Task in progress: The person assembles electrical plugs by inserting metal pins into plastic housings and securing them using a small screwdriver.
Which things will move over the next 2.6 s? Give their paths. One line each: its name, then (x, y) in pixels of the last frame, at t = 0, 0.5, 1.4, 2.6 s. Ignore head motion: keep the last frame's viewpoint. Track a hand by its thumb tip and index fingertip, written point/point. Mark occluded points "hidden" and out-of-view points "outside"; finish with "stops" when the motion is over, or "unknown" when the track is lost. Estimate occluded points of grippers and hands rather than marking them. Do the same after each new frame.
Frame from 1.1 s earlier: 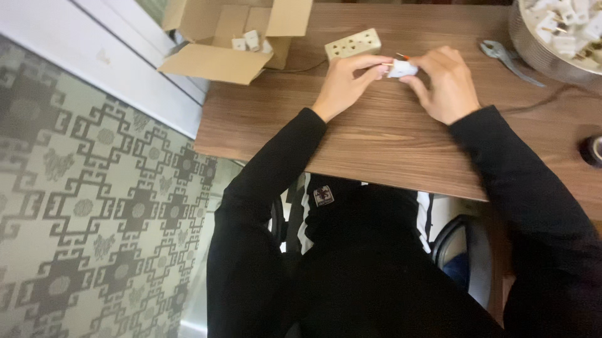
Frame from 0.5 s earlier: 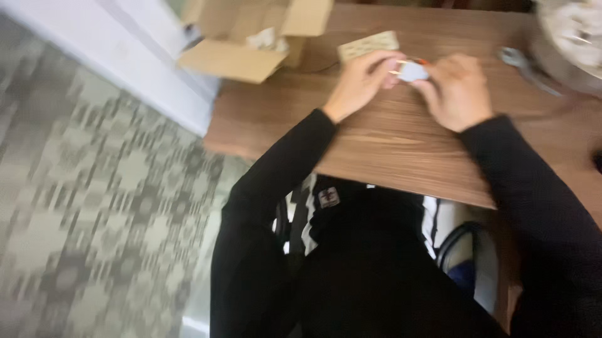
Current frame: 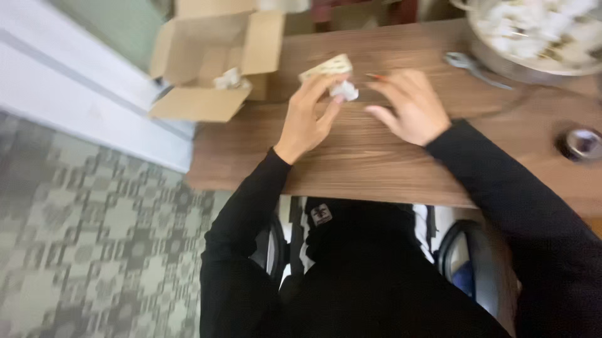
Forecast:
white two-pin plug: (344, 91) (299, 75) (251, 58) (250, 62)
small orange screwdriver: (382, 78) (419, 84) stops
white two-pin plug: (231, 77) (231, 77) (231, 77) (218, 70)
right hand: (366, 108)/(369, 85) (378, 125)/(373, 112) (379, 128)/(373, 119) (369, 126)/(364, 120)

